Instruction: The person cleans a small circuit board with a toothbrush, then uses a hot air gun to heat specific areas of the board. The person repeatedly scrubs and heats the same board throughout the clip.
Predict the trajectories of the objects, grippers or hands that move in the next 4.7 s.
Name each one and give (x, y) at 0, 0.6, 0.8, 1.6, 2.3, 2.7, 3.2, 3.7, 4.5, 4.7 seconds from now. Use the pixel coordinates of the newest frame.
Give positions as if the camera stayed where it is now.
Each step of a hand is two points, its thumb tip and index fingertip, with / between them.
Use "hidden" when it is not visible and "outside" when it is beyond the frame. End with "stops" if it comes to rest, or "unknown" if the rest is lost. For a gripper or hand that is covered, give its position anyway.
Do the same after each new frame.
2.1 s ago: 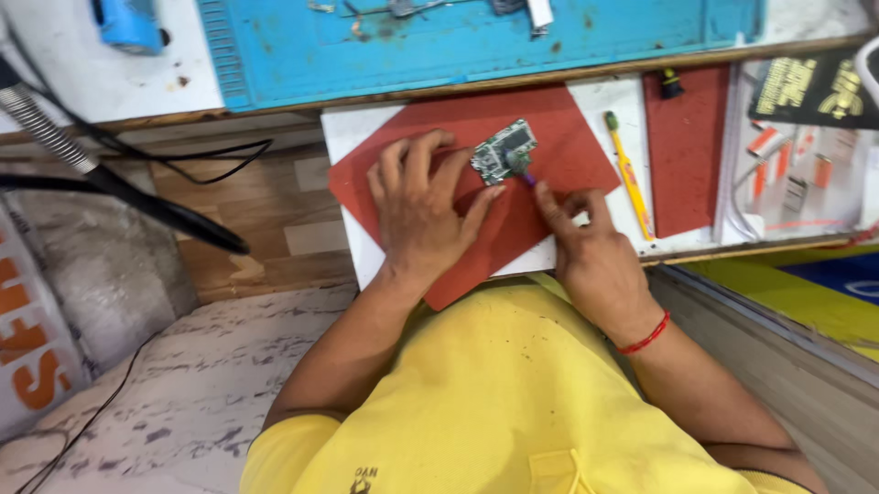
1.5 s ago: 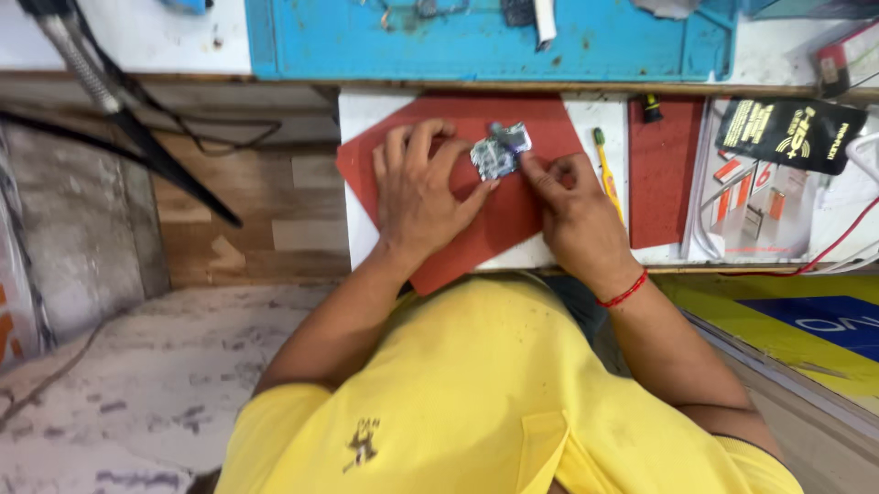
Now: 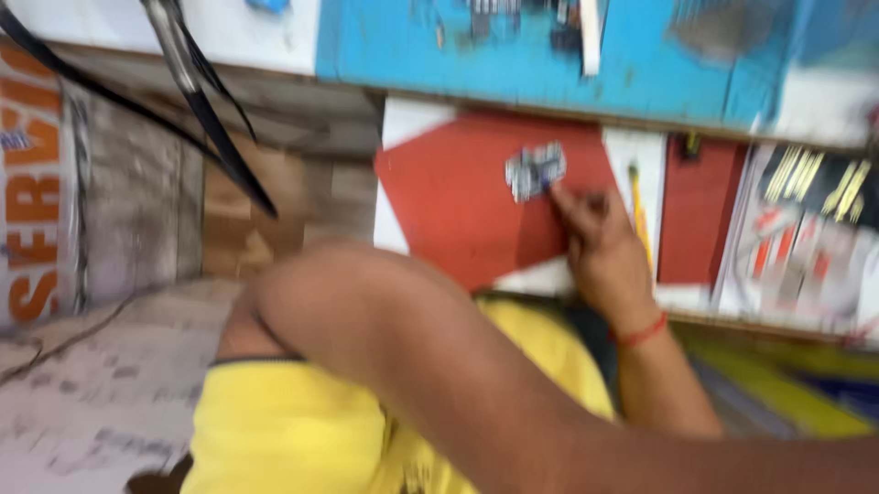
purple toothbrush: (545, 180) (581, 158) (562, 174) (569, 164) (564, 168) (577, 153) (562, 166) (587, 135) (555, 169) (557, 166)
small green circuit board: (534, 172) (570, 139) (568, 151) (566, 146) (574, 142) (567, 148) (573, 142) (559, 152) (564, 149) (566, 148)
left hand: outside (553, 180)/(540, 131) (555, 185)/(538, 132) (550, 190)/(537, 135) (552, 185)/(539, 141) (553, 189)/(538, 143) (556, 177)/(542, 128) (543, 184)/(529, 130) stops
right hand: (577, 217)/(554, 179) (610, 210)/(583, 160) (603, 234)/(571, 181) (603, 213)/(576, 169) (603, 226)/(571, 180) (611, 207)/(583, 160) (603, 227)/(574, 178) (614, 189)/(595, 140) (594, 235)/(565, 182) (592, 225)/(567, 178)

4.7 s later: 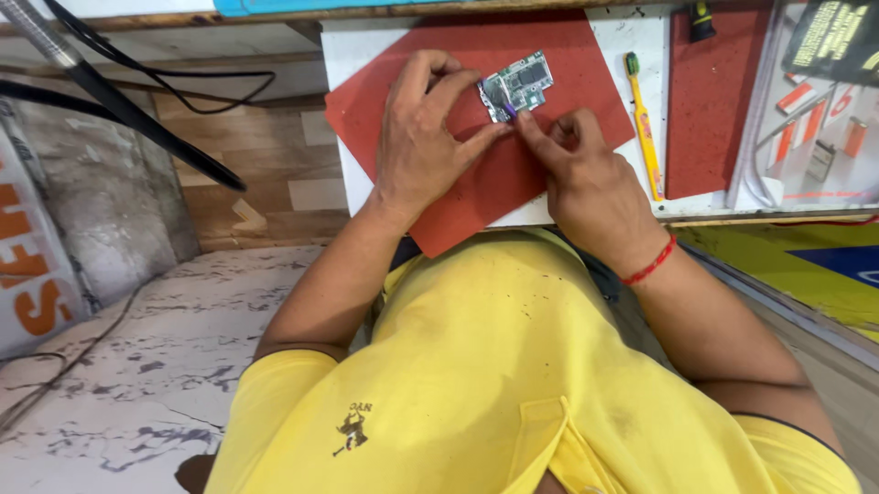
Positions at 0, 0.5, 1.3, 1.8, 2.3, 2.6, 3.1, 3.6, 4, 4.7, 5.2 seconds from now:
purple toothbrush: (511, 110) (539, 96) (508, 110) (516, 102) (520, 122) (545, 64) (511, 101) (534, 114) (506, 124) (497, 118) (522, 114)
left hand: (501, 134)/(472, 79) (502, 132)/(474, 76) (498, 130)/(472, 75) (497, 130)/(466, 73) (498, 125)/(466, 59) (495, 125)/(464, 69) (499, 129)/(467, 89) (499, 124)/(465, 87) (496, 133)/(463, 93) (494, 137)/(467, 89) (501, 148)/(469, 96)
right hand: (562, 168)/(522, 120) (581, 164)/(538, 115) (569, 160)/(517, 120) (568, 149)/(524, 109) (571, 178)/(531, 129) (583, 118)/(555, 63) (561, 158)/(522, 116) (574, 169)/(543, 120) (557, 176)/(520, 134) (557, 161)/(511, 121) (573, 160)/(531, 114)

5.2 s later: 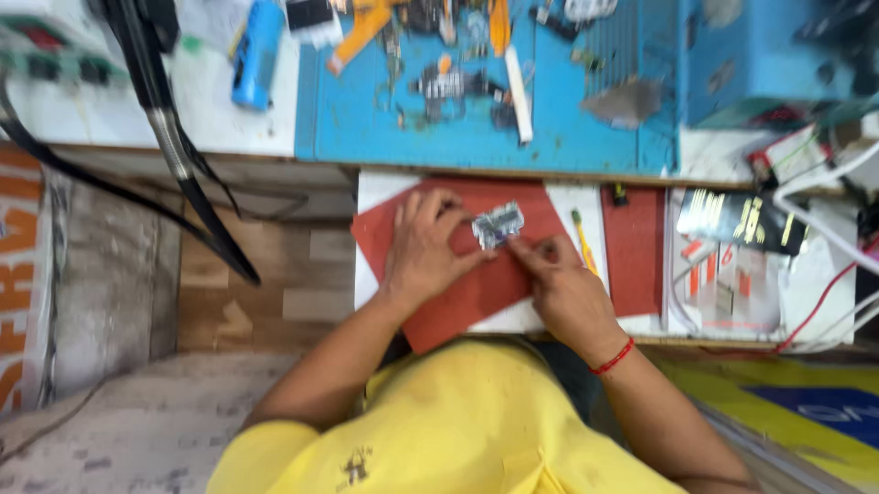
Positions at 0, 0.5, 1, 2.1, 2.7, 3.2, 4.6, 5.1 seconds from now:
purple toothbrush: (504, 237) (522, 228) (519, 220) (517, 223) (494, 245) (509, 220) (520, 214) (515, 239)
right hand: (542, 275)/(511, 238) (551, 267)/(530, 229) (545, 265)/(527, 226) (551, 260)/(523, 224) (547, 286)/(504, 252) (544, 264)/(518, 230) (552, 256)/(527, 215) (541, 282)/(522, 243)

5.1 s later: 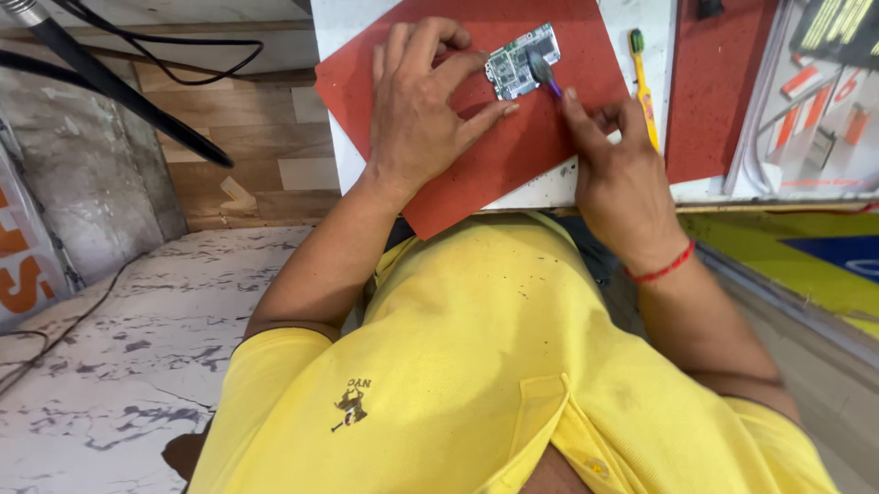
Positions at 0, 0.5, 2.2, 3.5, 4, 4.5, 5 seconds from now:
purple toothbrush: (555, 88) (538, 86) (524, 97) (525, 100) (522, 92) (555, 80) (557, 58)
small green circuit board: (523, 62) (526, 65) (533, 80) (520, 71) (526, 75) stops
right hand: (587, 148)/(566, 92) (580, 142)/(547, 97) (571, 148)/(538, 95) (560, 144)/(535, 103) (570, 144)/(535, 101) (590, 131)/(565, 79) (585, 120)/(561, 71)

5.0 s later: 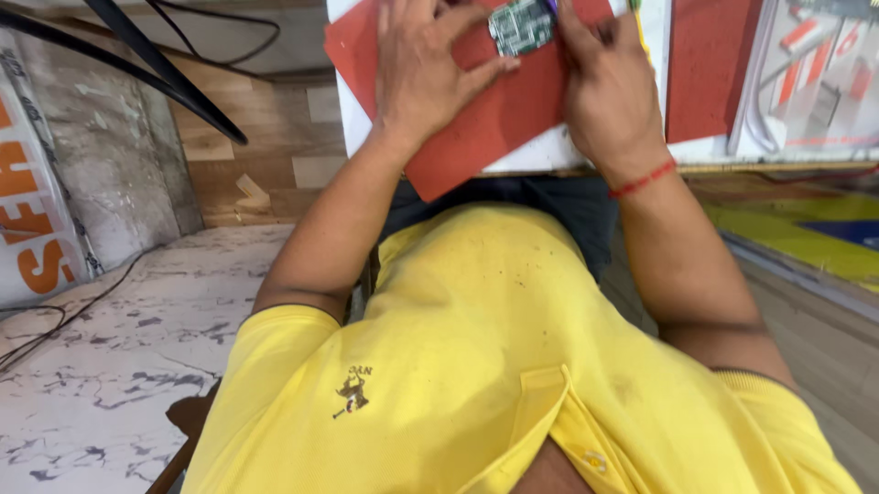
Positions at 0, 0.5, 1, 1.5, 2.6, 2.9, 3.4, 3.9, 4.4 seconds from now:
purple toothbrush: (554, 7) (572, 18) (554, 17) (531, 24) (510, 15) (518, 48) (535, 25) (555, 18) (556, 52)
small green circuit board: (522, 26) (534, 14) (533, 10) (525, 14) (534, 14) (529, 13) stops
left hand: (514, 64)/(488, 15) (520, 61)/(493, 12) (518, 54)/(490, 8) (513, 57)/(480, 1) (510, 57)/outside (510, 58)/outside (515, 63)/(485, 14) (513, 64)/(484, 15) (512, 59)/(481, 8)
right hand: (584, 73)/(557, 20) (598, 97)/(569, 40) (590, 70)/(567, 19) (582, 71)/(548, 18) (565, 85)/(527, 34) (583, 94)/(540, 43) (589, 68)/(555, 18) (593, 93)/(563, 33) (589, 95)/(568, 35)

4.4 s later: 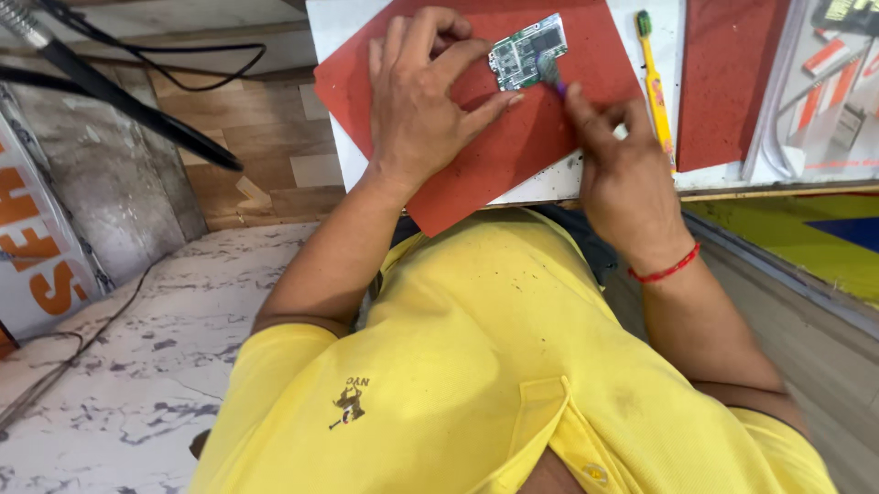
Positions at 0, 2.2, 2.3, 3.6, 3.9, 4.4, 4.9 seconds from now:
purple toothbrush: (560, 86) (510, 63) (516, 73) (559, 27) (526, 84) (530, 60) (539, 63)
small green circuit board: (527, 54) (541, 58) (540, 38) (530, 49) (535, 47) (540, 17) (544, 36)
left hand: (515, 95)/(483, 46) (516, 95)/(488, 26) (517, 92)/(489, 23) (516, 96)/(487, 48) (513, 95)/(480, 48) (520, 82)/(486, 28) (527, 93)/(497, 33)
right hand: (595, 127)/(572, 71) (572, 127)/(530, 78) (579, 123)/(534, 75) (598, 95)/(556, 48) (585, 123)/(544, 78) (604, 110)/(556, 50) (598, 110)/(562, 50)

